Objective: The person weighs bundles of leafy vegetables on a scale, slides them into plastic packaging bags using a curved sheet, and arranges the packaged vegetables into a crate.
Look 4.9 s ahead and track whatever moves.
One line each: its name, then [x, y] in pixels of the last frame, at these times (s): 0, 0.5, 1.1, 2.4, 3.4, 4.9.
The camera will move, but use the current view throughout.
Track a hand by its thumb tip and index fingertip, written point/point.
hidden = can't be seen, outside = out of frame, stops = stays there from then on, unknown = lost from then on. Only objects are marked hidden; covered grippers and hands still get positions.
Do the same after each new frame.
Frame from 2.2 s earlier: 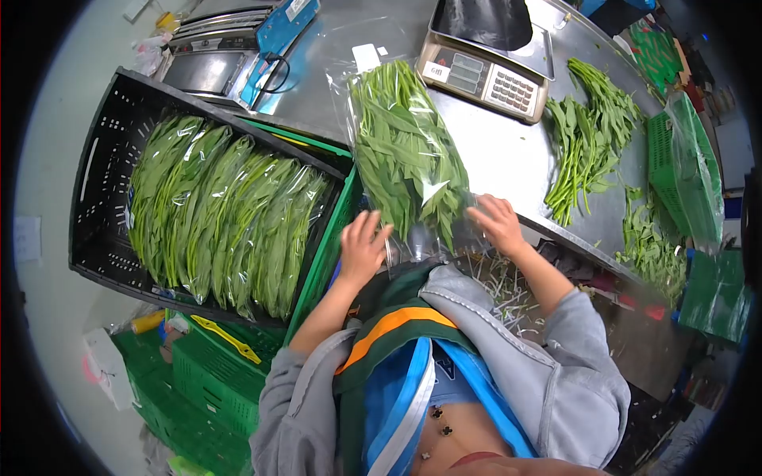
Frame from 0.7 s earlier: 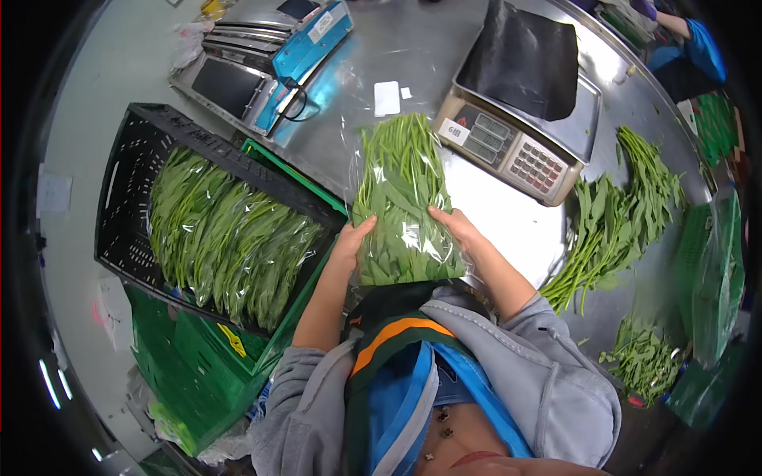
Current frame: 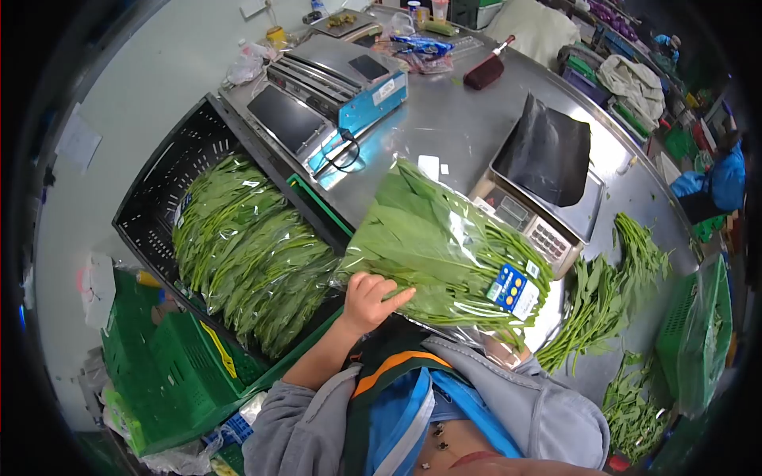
clear labelled bag of leafy greens: [443, 252] [376, 243] [340, 243] [399, 237] [445, 281] [473, 308]
left hand: [393, 301]/[412, 291] [331, 298]/[327, 297] [315, 302]/[309, 294] [305, 220]/[317, 211] [343, 239]/[357, 233] [401, 329]/[413, 321]
right hand: [482, 304]/[486, 275] [439, 320]/[441, 287] [392, 304]/[392, 268] [471, 309]/[468, 272] [539, 310]/[523, 292] [380, 313]/[386, 303]

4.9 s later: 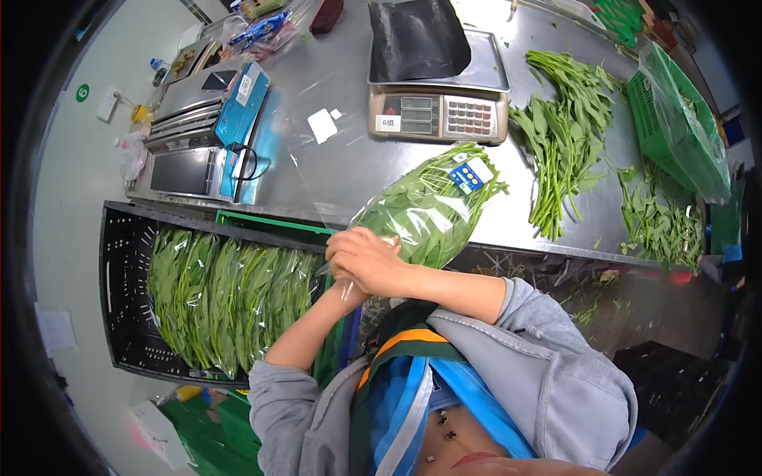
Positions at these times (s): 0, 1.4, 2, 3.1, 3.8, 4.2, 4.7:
clear labelled bag of leafy greens: [426, 212] [419, 216] [390, 239] [371, 230] [377, 233] [375, 240] [373, 217]
left hand: [379, 275]/[384, 262] [433, 202]/[435, 194] [374, 340]/[332, 315] [375, 350]/[376, 350] [373, 331]/[383, 331] [369, 318]/[358, 301] [349, 273]/[352, 280]
right hand: [338, 274]/[335, 261] [451, 168]/[451, 160] [374, 182]/[373, 173] [456, 240]/[457, 235] [469, 297]/[467, 298] [467, 269]/[462, 254] [436, 233]/[440, 241]

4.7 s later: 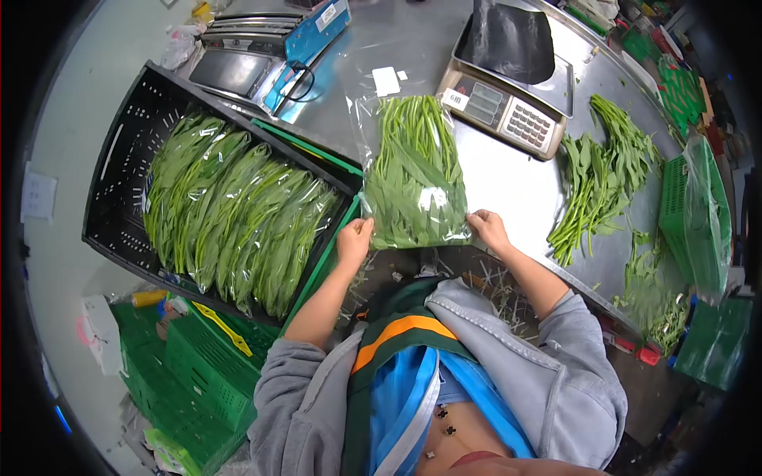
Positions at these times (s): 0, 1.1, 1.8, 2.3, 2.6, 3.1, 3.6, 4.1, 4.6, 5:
clear labelled bag of leafy greens: [414, 176] [417, 161] [130, 172] [156, 178] [152, 170] [168, 158] stops
thin white backing strip: hidden hidden hidden hidden [392, 192] [428, 190] stops
left hand: [370, 221]/[369, 229] [394, 159]/[387, 160] [140, 207]/[122, 194] [160, 159]/[157, 153] [156, 164]/[153, 158] [291, 147]/[296, 139] [551, 216]/[548, 215] [538, 200]/[546, 187] stops
right hand: [469, 214]/[468, 224] [454, 155]/[441, 161] [234, 195]/[227, 180] [326, 192]/[327, 181] [357, 209]/[358, 197] [560, 223]/[576, 219] [592, 239]/[595, 236] [617, 134]/[629, 126] [608, 114]/[609, 92] [612, 119]/[608, 103]

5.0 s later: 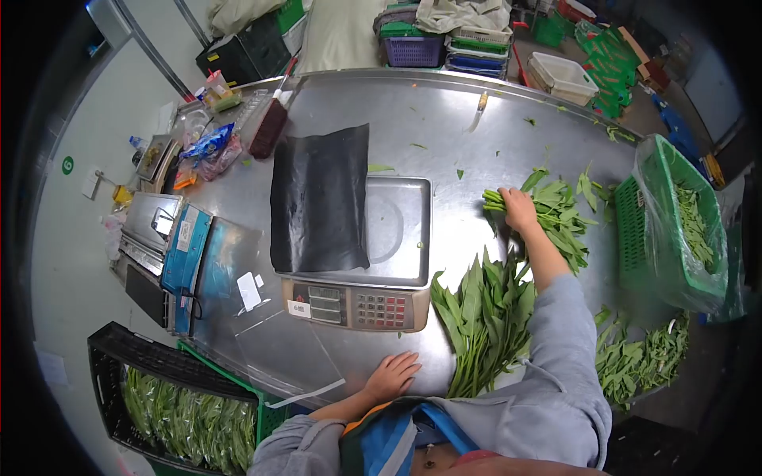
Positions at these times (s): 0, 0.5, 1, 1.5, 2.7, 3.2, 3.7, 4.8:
large bunch of leafy greens: [545, 214] [470, 338] [461, 356] [434, 368] [419, 371] [420, 372] [424, 365] [489, 369]
left hand: [411, 380]/[419, 365] [412, 378]/[434, 381] [416, 428]/[427, 412] [403, 432]/[414, 418] [382, 394]/[380, 385] [371, 411]/[368, 406] [376, 435]/[377, 431] [285, 242]/[287, 241]
right hand: [513, 211]/[502, 193] [435, 405]/[413, 395] [420, 413]/[430, 399] [401, 425]/[405, 409] [398, 421]/[383, 406] [399, 418]/[385, 407] [386, 415]/[383, 409] [427, 428]/[435, 409]

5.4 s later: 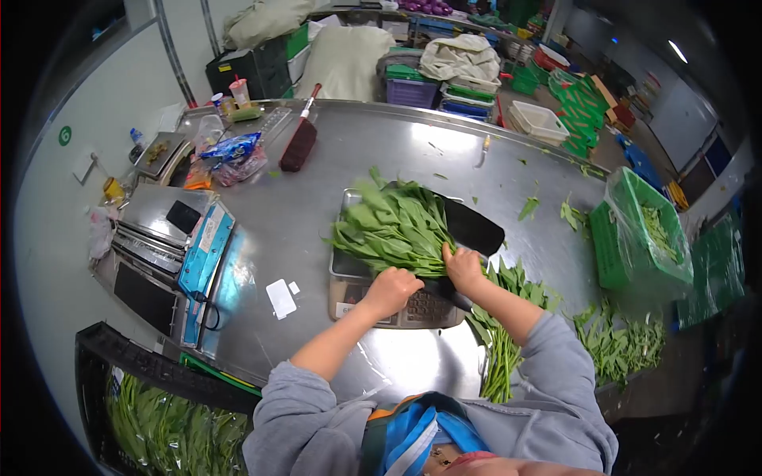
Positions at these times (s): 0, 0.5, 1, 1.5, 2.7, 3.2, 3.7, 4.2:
left hand: [408, 292]/[415, 288] [401, 301]/[409, 298] [443, 289]/[441, 258] [436, 297]/[435, 266] [413, 277]/[406, 242] [422, 291]/[420, 281] [400, 250]/[394, 219] [377, 199]/[377, 193]
right hand: [453, 268]/[447, 244] [460, 256]/[463, 239] [399, 229]/[405, 225] [391, 247]/[394, 236] [566, 255]/[558, 258] [570, 316]/[576, 307] [399, 220]/[395, 214] [399, 216]/[403, 205]

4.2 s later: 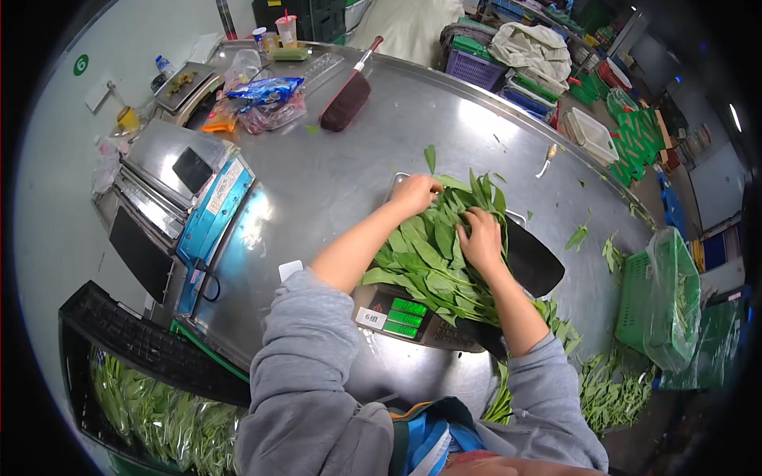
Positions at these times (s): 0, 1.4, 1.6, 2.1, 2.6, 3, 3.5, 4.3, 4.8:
bunch of long-stemmed leafy greens: [548, 333] [548, 333] [548, 333] [548, 333] [548, 333] [548, 333] [568, 399] [536, 413] [544, 426]
left hand: [437, 199]/[437, 190] [402, 222]/[401, 217] [374, 188]/[370, 185] [439, 375]/[439, 367] [449, 406]/[453, 396] [492, 400]/[487, 393] [525, 399]/[518, 398] [478, 424]/[479, 426] [459, 420]/[456, 423]
right hand: [459, 227]/[466, 215] [430, 262]/[432, 243] [428, 263]/[430, 244] [435, 372]/[428, 339] [578, 420]/[576, 410] [522, 405]/[538, 400] [508, 411]/[509, 403] [481, 439]/[469, 427] [500, 440]/[494, 434]

